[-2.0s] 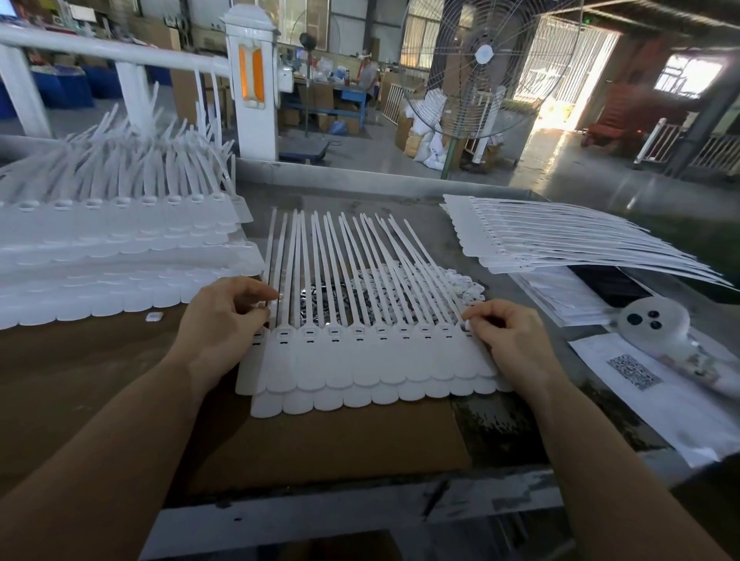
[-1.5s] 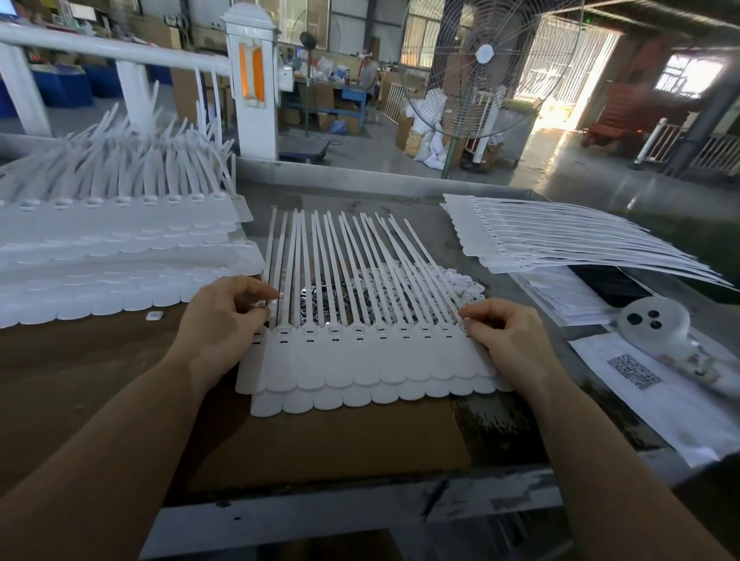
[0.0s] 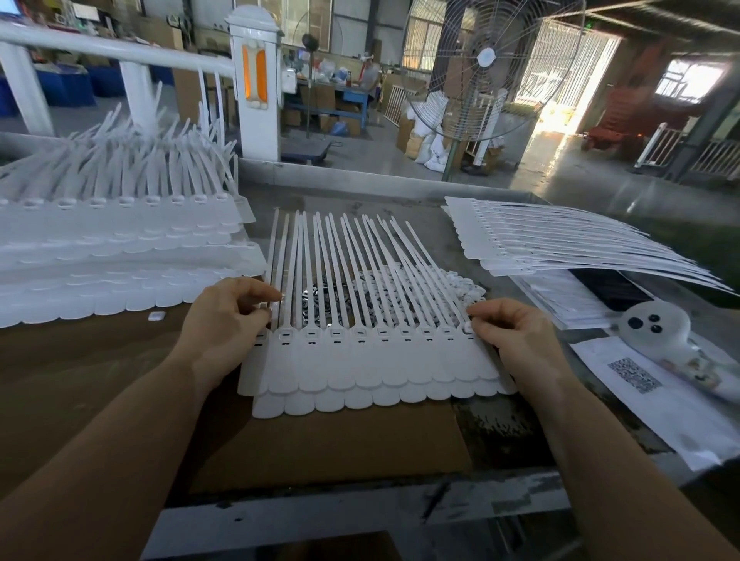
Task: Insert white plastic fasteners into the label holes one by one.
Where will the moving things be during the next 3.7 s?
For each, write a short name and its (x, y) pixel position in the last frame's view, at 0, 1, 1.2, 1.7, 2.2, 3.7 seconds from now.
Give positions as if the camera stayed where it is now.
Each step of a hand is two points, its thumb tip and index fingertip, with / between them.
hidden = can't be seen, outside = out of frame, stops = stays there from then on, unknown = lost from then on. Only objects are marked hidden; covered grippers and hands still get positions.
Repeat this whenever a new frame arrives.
left hand: (266, 306)/(282, 293) (269, 304)/(283, 291) (266, 304)/(282, 291) (270, 303)/(281, 288) (277, 302)/(281, 286) (262, 272)/(259, 254)
right hand: (473, 320)/(466, 312) (463, 326)/(458, 318) (469, 311)/(462, 305) (478, 312)/(467, 303) (487, 308)/(483, 297) (372, 296)/(369, 280)

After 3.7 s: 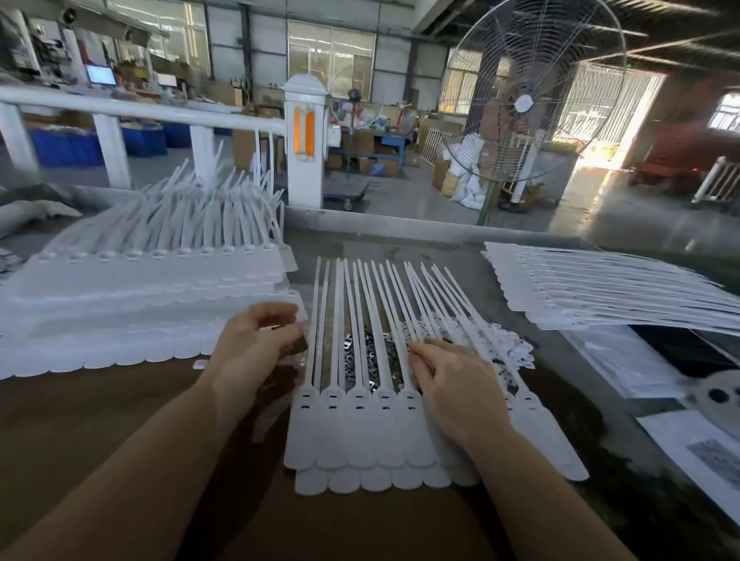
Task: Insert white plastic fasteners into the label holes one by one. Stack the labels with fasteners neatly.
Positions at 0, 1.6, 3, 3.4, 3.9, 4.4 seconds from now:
white plastic seal label sheet: (162, 257) hidden (168, 250) (222, 291) (259, 293) (338, 325)
right hand: (411, 350)/(408, 332) (413, 351)/(408, 331) (413, 352)/(410, 332) (416, 347)/(409, 330) (435, 341)/(425, 326) (498, 312)/(473, 303)

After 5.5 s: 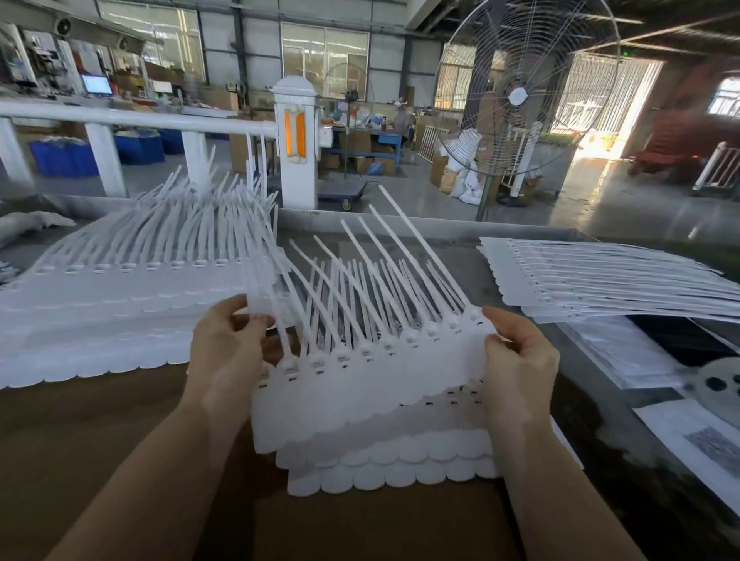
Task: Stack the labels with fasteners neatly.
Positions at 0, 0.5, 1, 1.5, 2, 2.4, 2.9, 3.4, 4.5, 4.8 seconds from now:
white plastic seal label sheet: (370, 353) (390, 367) (400, 383) (407, 390) (400, 397) (396, 401) (403, 401) (402, 399) (373, 390) (375, 392)
left hand: (258, 310)/(259, 293) (300, 320)/(300, 292) (333, 314)/(330, 278) (338, 315)/(335, 279) (311, 337)/(339, 329) (303, 339)/(298, 318) (321, 346)/(296, 339) (308, 336)/(304, 363) (289, 308)/(300, 326) (284, 315)/(290, 324)
right hand: (493, 340)/(482, 306) (524, 356)/(507, 329) (490, 349)/(464, 328) (469, 352)/(446, 340) (447, 351)/(426, 348) (424, 359)/(410, 352) (423, 357)/(414, 350) (432, 341)/(424, 338) (434, 346)/(425, 344) (432, 345)/(422, 345)

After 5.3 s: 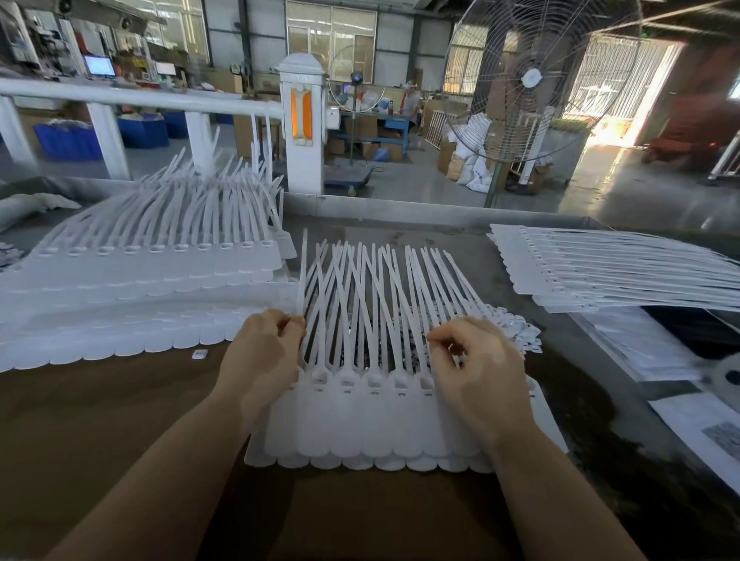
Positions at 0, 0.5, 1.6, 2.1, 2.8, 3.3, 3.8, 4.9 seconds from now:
left hand: (295, 309)/(301, 327) (297, 322)/(299, 344) (290, 336)/(287, 312) (351, 324)/(355, 316) (373, 324)/(380, 320) (379, 329)/(379, 323) (376, 328)/(375, 334) (291, 349)/(295, 345)
right hand: (439, 345)/(431, 341) (506, 343)/(493, 328) (510, 357)/(490, 343) (396, 327)/(384, 319) (396, 333)/(385, 331) (394, 334)/(383, 334) stops

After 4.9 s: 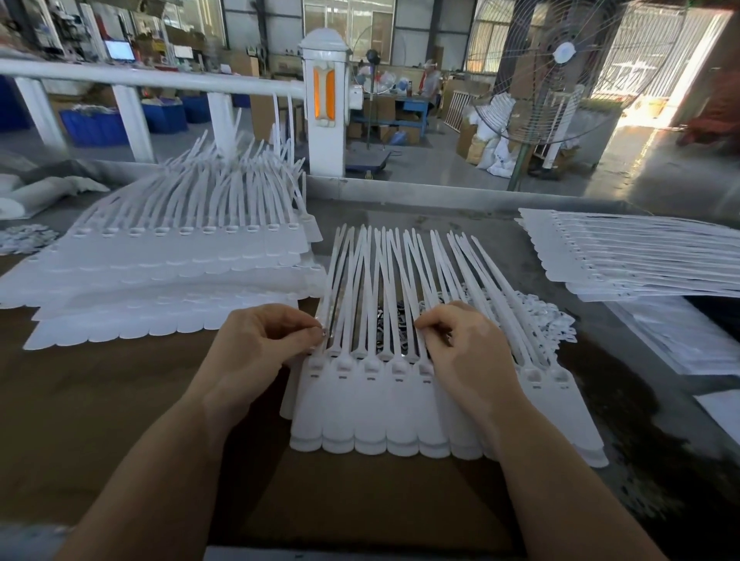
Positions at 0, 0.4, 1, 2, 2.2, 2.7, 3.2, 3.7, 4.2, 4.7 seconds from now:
left hand: (321, 331)/(325, 327) (314, 345)/(316, 344) (321, 360)/(316, 360) (321, 354)/(317, 350) (320, 356)/(314, 349) (300, 351)/(316, 351) (298, 354)/(318, 367) (305, 354)/(324, 365) (318, 330)/(312, 338) (329, 330)/(320, 344)

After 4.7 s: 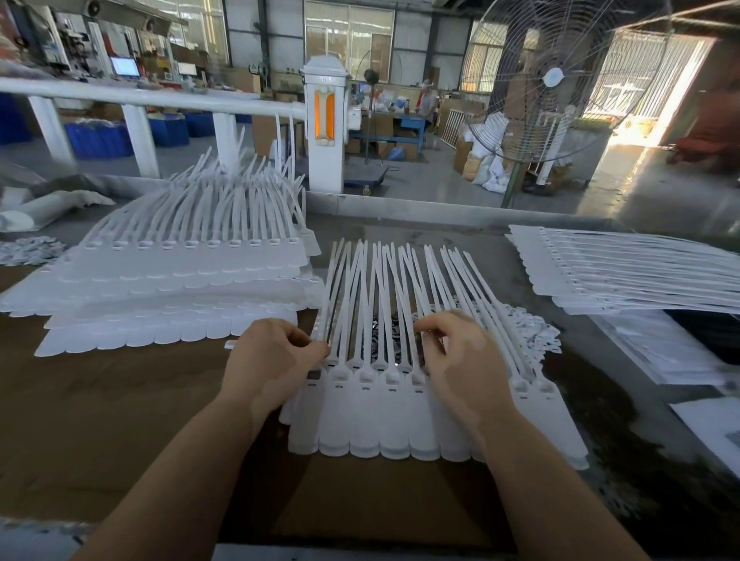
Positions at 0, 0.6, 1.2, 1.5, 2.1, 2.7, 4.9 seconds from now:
stack of white plastic seal label sheets: (422, 455) (422, 455) (422, 455) (422, 455) (422, 455) (422, 455) (543, 254)
white plastic seal label sheet: (410, 379) (401, 376) (403, 359) (390, 348) (370, 347) (380, 348) (426, 333)
left hand: (327, 338)/(319, 351) (319, 331)/(323, 349) (317, 313)/(314, 303) (290, 316)/(292, 300) (254, 324)/(260, 307) (259, 324)/(270, 307) (289, 317)/(297, 301)
right hand: (428, 327)/(415, 321) (514, 352)/(501, 351) (535, 339)/(515, 314) (553, 362)/(528, 336) (512, 356)/(515, 352) (489, 356)/(480, 326) (591, 278)/(600, 266)

